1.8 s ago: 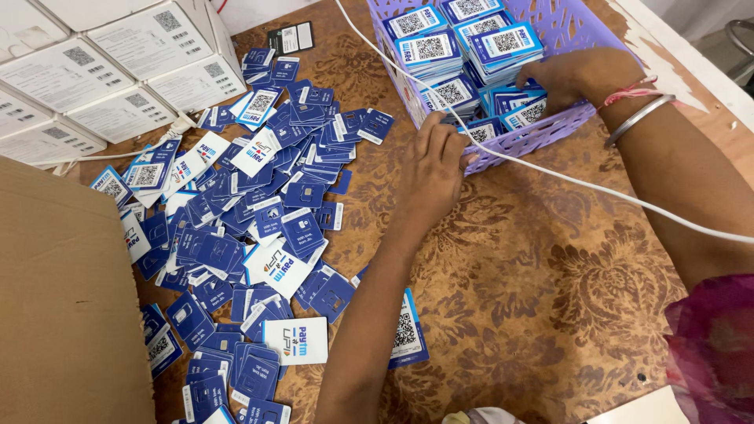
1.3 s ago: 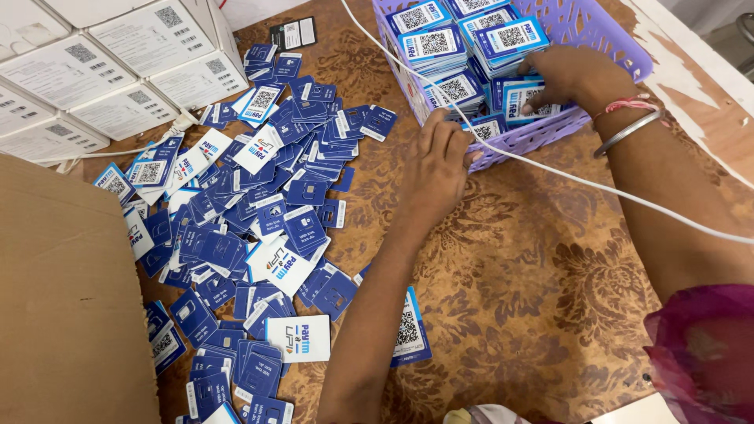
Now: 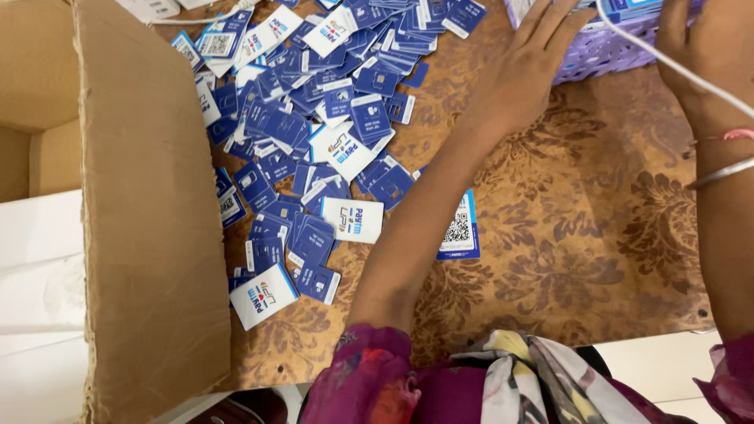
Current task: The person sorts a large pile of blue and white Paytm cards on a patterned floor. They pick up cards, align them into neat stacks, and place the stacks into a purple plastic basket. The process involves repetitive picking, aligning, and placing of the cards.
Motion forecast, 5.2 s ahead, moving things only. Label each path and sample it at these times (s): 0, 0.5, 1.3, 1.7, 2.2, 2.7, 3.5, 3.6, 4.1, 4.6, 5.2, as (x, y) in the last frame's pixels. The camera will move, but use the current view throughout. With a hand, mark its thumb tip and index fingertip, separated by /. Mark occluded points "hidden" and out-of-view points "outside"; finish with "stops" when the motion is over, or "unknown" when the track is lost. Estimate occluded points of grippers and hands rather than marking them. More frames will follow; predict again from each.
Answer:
stack of Paytm QR cards: (457, 226) (455, 229) (317, 169) (319, 162) (335, 145) (335, 138) (359, 137) (359, 134) (364, 135) (343, 150) (340, 149)
white Paytm UPI card: (263, 296) (263, 296) (263, 296) (293, 271) (294, 179) (280, 150) hidden hidden hidden hidden hidden
white Paytm UPI card: (352, 219) (352, 219) (352, 219) (352, 219) (352, 219) (352, 219) (372, 246) (372, 244) (314, 173) hidden hidden
blue Paytm QR card: (229, 206) (229, 206) (229, 206) (229, 206) (229, 206) (229, 206) (229, 206) (229, 206) (229, 206) (229, 206) (220, 167)
left hand: (544, 61)/(589, 12) (459, 267)/(458, 182) (341, 205)/(290, 151) (270, 306)/(248, 265) (287, 202)/(252, 183) (237, 158)/(220, 147) (375, 238)/(360, 184) (367, 265)/(373, 205) (317, 183)/(300, 175) (299, 181)/(286, 152) (250, 182)/(228, 171)
right hand: (676, 12)/(684, 8) (488, 133)/(503, 115) (318, 174)/(299, 136) (326, 139)/(300, 126) (341, 120)/(318, 103) (340, 115)/(320, 96) (373, 95)/(343, 87) (375, 95)/(345, 86) (379, 95)/(349, 86) (341, 114)/(319, 99) (337, 110)/(315, 99)

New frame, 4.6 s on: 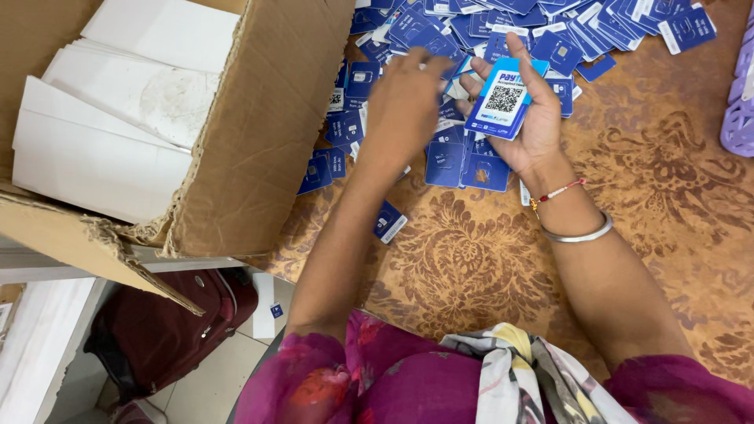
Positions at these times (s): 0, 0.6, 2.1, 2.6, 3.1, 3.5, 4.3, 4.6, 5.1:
stack of Paytm QR cards: (504, 98) (504, 95) (506, 83) (500, 84) (509, 85) (510, 83) (546, 69) (545, 72) (535, 73)
blue Paytm QR card: (336, 99) (354, 51) hidden hidden hidden hidden hidden hidden hidden
left hand: (438, 106)/(443, 68) (376, 83)/(362, 59) outside outside (458, 3)/outside outside outside outside outside
right hand: (529, 58)/(510, 30) (530, 51)/(507, 27) (542, 39)/(509, 22) (531, 43)/(505, 22) (543, 45)/(520, 21) (547, 40)/(525, 15) (573, 34)/(553, 16) (577, 32)/(548, 17) (572, 30)/(542, 14)

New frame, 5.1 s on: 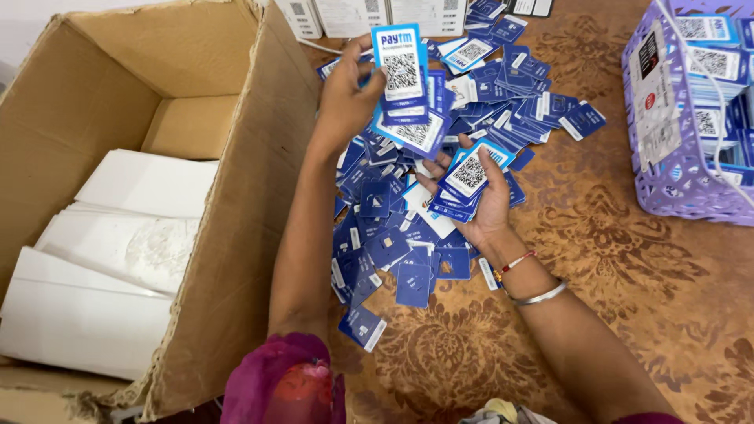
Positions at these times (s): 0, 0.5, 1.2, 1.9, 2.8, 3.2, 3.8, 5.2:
stack of Paytm QR cards: (468, 180) (461, 203) (477, 186) (483, 183) (476, 187) (447, 222) (459, 191) (462, 206)
loose bunch of Paytm QR cards: (406, 88) (430, 148) (445, 175) (434, 173) (426, 150) (438, 147) (423, 123) (465, 169)
left hand: (387, 71)/(385, 38) (410, 135)/(410, 94) (454, 183)/(444, 122) (427, 183)/(452, 124) (427, 150)/(418, 96) (436, 150)/(427, 100) (419, 132)/(389, 95) (464, 204)/(452, 145)
right hand: (485, 148)/(461, 137) (480, 150)/(436, 144) (480, 157)/(475, 132) (474, 159)/(477, 135) (485, 153)/(458, 140) (436, 186)/(425, 167) (483, 151)/(467, 131) (509, 144)/(473, 136)

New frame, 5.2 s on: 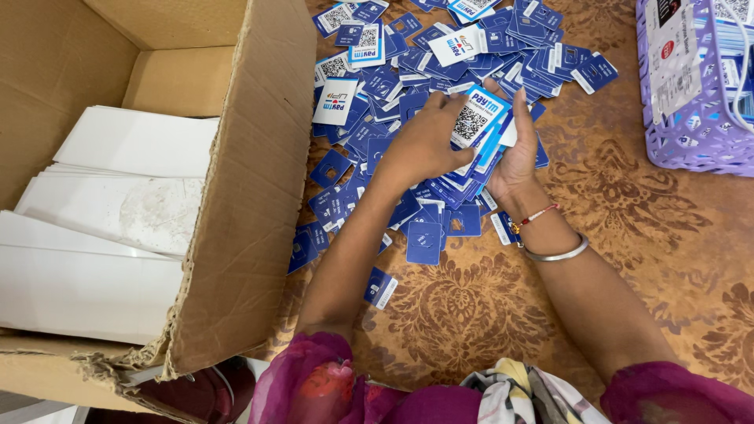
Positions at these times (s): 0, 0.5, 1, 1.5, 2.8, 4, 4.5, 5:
stack of Paytm QR cards: (471, 159) (471, 162) (470, 168) (467, 185) (486, 133) (494, 134) (477, 135) (475, 128)
loose bunch of Paytm QR cards: (474, 120) (468, 121) (472, 119) (486, 132) (464, 108) hidden hidden hidden
left hand: (473, 157)/(461, 95) (457, 153)/(456, 94) (474, 157)/(466, 91) (470, 170)/(493, 100) (495, 142)/(472, 85) (479, 184)/(501, 107) (382, 93)/(359, 53) (353, 39)/(319, 19)
right hand: (524, 90)/(484, 84) (522, 92)/(475, 81) (507, 95)/(471, 80) (527, 96)/(464, 102) (514, 96)/(486, 90) (512, 97)/(490, 81) (487, 107)/(473, 86) (485, 100)/(474, 77)

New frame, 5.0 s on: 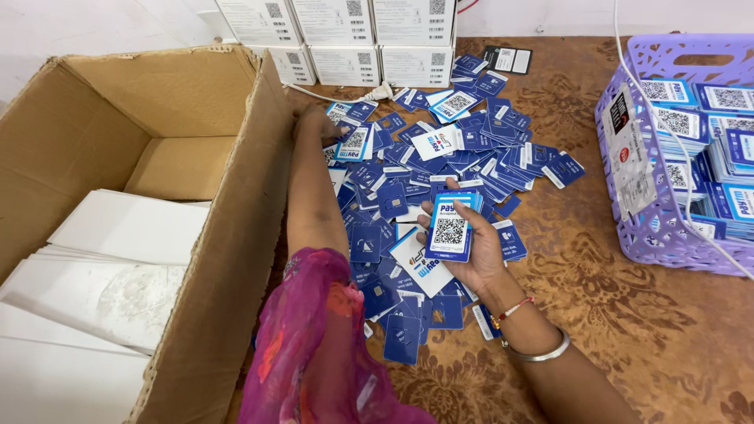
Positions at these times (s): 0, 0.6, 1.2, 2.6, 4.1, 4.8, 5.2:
stack of Paytm QR cards: (451, 226) (446, 227) (462, 221) (450, 218) (436, 221) (453, 218) (453, 222)
blue Paytm QR card: (337, 112) (325, 107) (417, 250) hidden hidden hidden hidden
blue Paytm QR card: (320, 172) (320, 172) (320, 172) (308, 165) (400, 155) hidden hidden
white Paytm UPI card: (336, 179) (336, 179) (336, 179) (336, 179) (336, 179) (323, 184) (317, 174)
left hand: (346, 132)/(316, 115) (330, 122)/(318, 115) (419, 224)/(423, 203) (354, 164)/(352, 151) (393, 145)/(389, 120) (325, 196)/(315, 189) (315, 183)/(307, 155)
right hand: (459, 204)/(449, 180) (454, 203)/(445, 180) (470, 206)/(477, 178) (480, 190)/(455, 174) (469, 196)/(442, 179) (490, 186)/(456, 178) (486, 192)/(456, 178)

